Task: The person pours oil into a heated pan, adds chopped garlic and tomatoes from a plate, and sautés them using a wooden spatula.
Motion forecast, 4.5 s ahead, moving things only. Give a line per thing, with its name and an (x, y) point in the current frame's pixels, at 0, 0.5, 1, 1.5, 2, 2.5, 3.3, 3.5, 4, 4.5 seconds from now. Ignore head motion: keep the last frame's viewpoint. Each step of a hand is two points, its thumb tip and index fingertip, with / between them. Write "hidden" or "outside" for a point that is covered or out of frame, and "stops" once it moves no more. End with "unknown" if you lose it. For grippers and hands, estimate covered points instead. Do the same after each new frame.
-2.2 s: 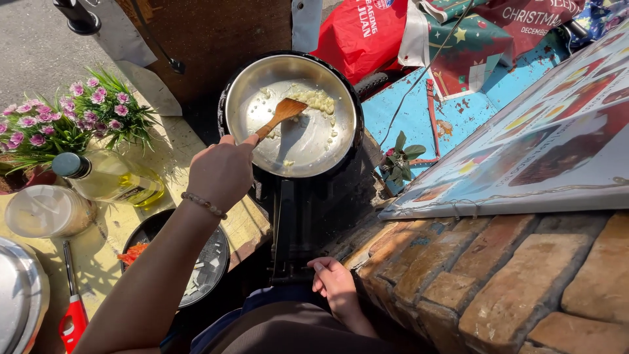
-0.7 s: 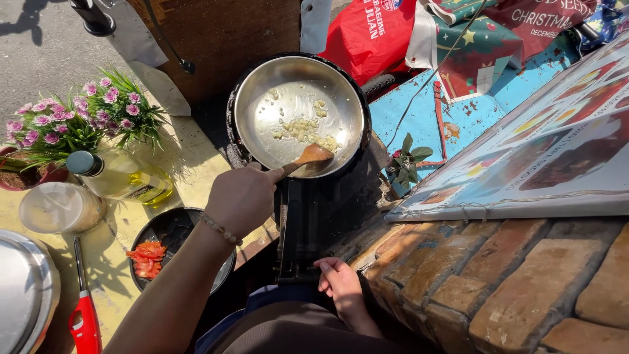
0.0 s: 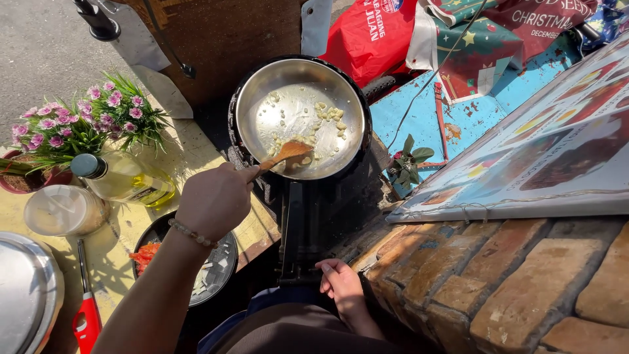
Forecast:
wooden spatula: (277, 158) (280, 148) (315, 132) (301, 130) (271, 138) (273, 147) (287, 122) (284, 104) (315, 130) (293, 129)
left hand: (247, 182)/(261, 169) (252, 167)/(263, 158) (279, 158)/(300, 138) (258, 154)/(287, 138) (246, 161)/(254, 153) (240, 170)/(255, 161) (265, 149)/(271, 136) (263, 134)/(268, 134) (289, 152)/(294, 142) (269, 158)/(273, 146)

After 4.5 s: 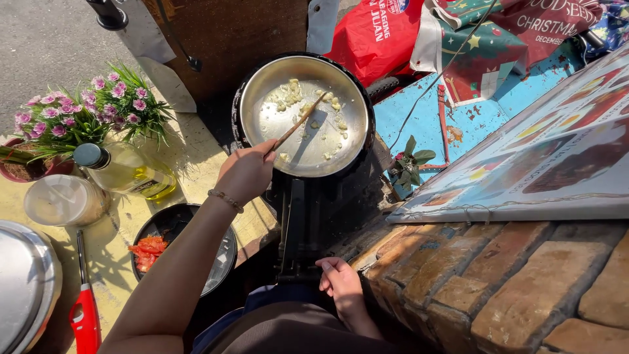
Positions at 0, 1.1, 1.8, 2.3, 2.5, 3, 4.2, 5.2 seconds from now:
wooden spatula: (296, 126) (313, 124) (306, 111) (308, 110) (311, 113) (309, 112) (322, 123) (272, 107)
left hand: (272, 153)/(275, 143) (290, 148)/(294, 138) (285, 137)/(289, 129) (285, 137)/(289, 128) (288, 139)/(292, 130) (282, 140)/(288, 130) (297, 144)/(305, 134) (252, 142)/(261, 138)

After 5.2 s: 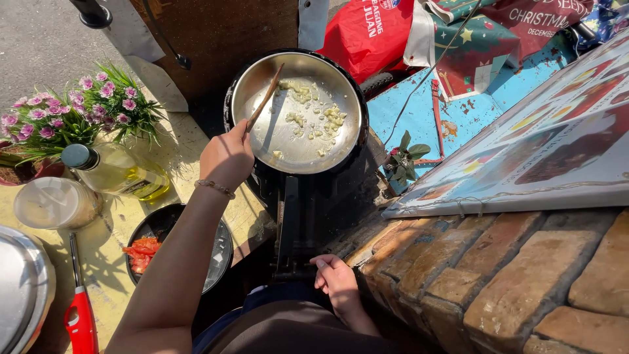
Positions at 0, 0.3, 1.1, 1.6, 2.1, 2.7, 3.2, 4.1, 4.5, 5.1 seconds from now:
wooden spatula: (262, 102) (308, 122) (281, 111) (252, 118) (279, 105) (280, 100) (296, 145) (264, 135) (266, 141) (278, 180)
left hand: (243, 138)/(252, 134) (283, 148)/(287, 136) (258, 145)/(266, 129) (227, 153)/(234, 141) (260, 132)/(267, 129) (255, 130)/(261, 118) (260, 165)/(282, 151) (222, 180)/(240, 148) (243, 190)/(236, 159) (283, 220)/(276, 202)
right hand: (320, 261)/(312, 262) (319, 261)/(311, 261) (322, 258)/(313, 259) (320, 259)/(312, 260) (320, 260)/(312, 261) (320, 259)/(313, 260) (320, 258)/(312, 259) (321, 273)/(312, 275) (321, 282)/(314, 283) (288, 206)/(293, 206)

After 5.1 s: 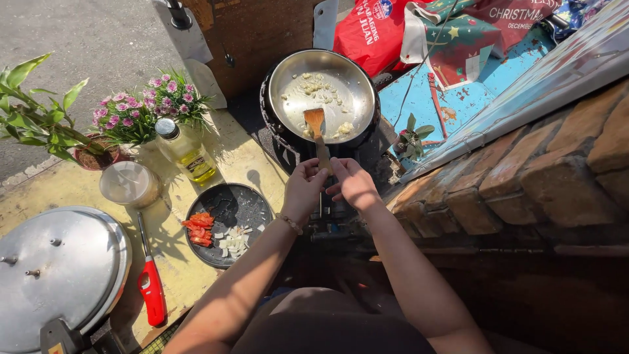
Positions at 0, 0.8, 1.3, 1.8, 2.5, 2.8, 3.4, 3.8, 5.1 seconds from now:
wooden spatula: (319, 141) (348, 125) (320, 112) (339, 104) (332, 98) (334, 89) (339, 89) (327, 108) (346, 89)
left hand: (327, 170)/(317, 161) (262, 236)/(261, 222) (240, 243)/(240, 231) (243, 236)/(244, 227) (243, 240)/(242, 231) (242, 240)/(241, 231) (240, 242)/(240, 233) stops
right hand: (330, 158)/(331, 164) (370, 132)/(369, 137) (347, 123)/(347, 117) (360, 123)/(359, 115) (348, 120)/(350, 108) (347, 107)/(345, 98) (358, 107)/(355, 100) (350, 121)/(347, 118) (361, 108)/(364, 101)

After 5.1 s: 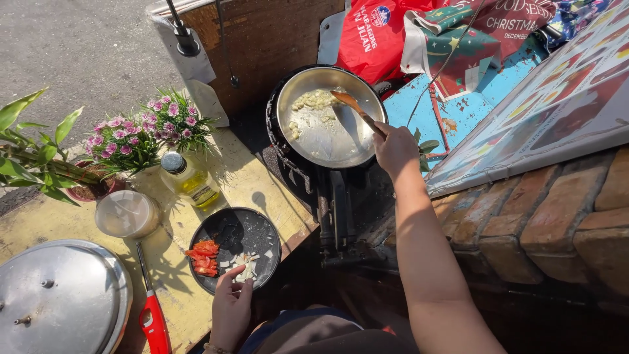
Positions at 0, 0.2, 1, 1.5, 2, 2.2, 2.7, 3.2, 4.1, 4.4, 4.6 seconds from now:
wooden spatula: (361, 112) (352, 113) (342, 132) (357, 164) (365, 135) (379, 146) (355, 120) (332, 118) (330, 134) (374, 156) (354, 148)
right hand: (377, 133)/(378, 124) (367, 132)/(365, 125) (373, 149)/(368, 137) (387, 170)/(384, 169) (387, 155)/(385, 146) (405, 159)/(402, 155) (370, 137)/(366, 140) (356, 136)/(352, 126) (356, 151)/(351, 140) (408, 171)/(398, 165) (383, 164)/(378, 157)

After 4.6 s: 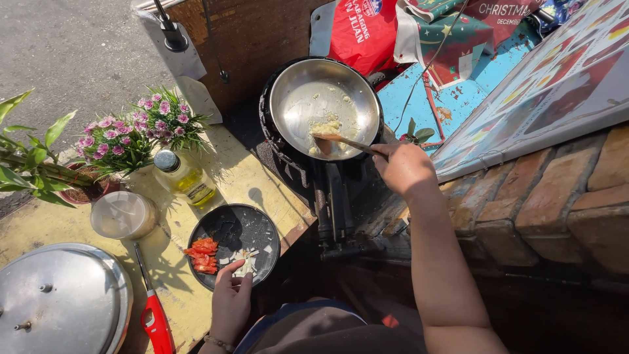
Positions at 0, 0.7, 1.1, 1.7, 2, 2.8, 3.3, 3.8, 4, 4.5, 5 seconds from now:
wooden spatula: (348, 142) (374, 155) (371, 125) (352, 105) (331, 116) (360, 116) (371, 121) (372, 139) (348, 144) (362, 153) (340, 150)
left hand: (248, 274)/(246, 263) (246, 276)/(244, 265) (247, 275)/(245, 264) (246, 276)/(243, 265) (247, 274)/(245, 264) (246, 274)/(244, 263) (244, 273)/(243, 262) (238, 277)/(238, 268) (238, 280)/(236, 270) (236, 281)/(234, 271) (246, 280)/(242, 269)
right hand: (377, 156)/(373, 150) (399, 166)/(393, 162) (389, 145)/(389, 133) (372, 121)/(369, 117) (354, 136)/(351, 124) (381, 136)/(379, 131) (392, 139)/(393, 134) (394, 148)/(393, 152) (382, 155)/(379, 153) (387, 167)/(385, 160) (368, 167)/(362, 157)

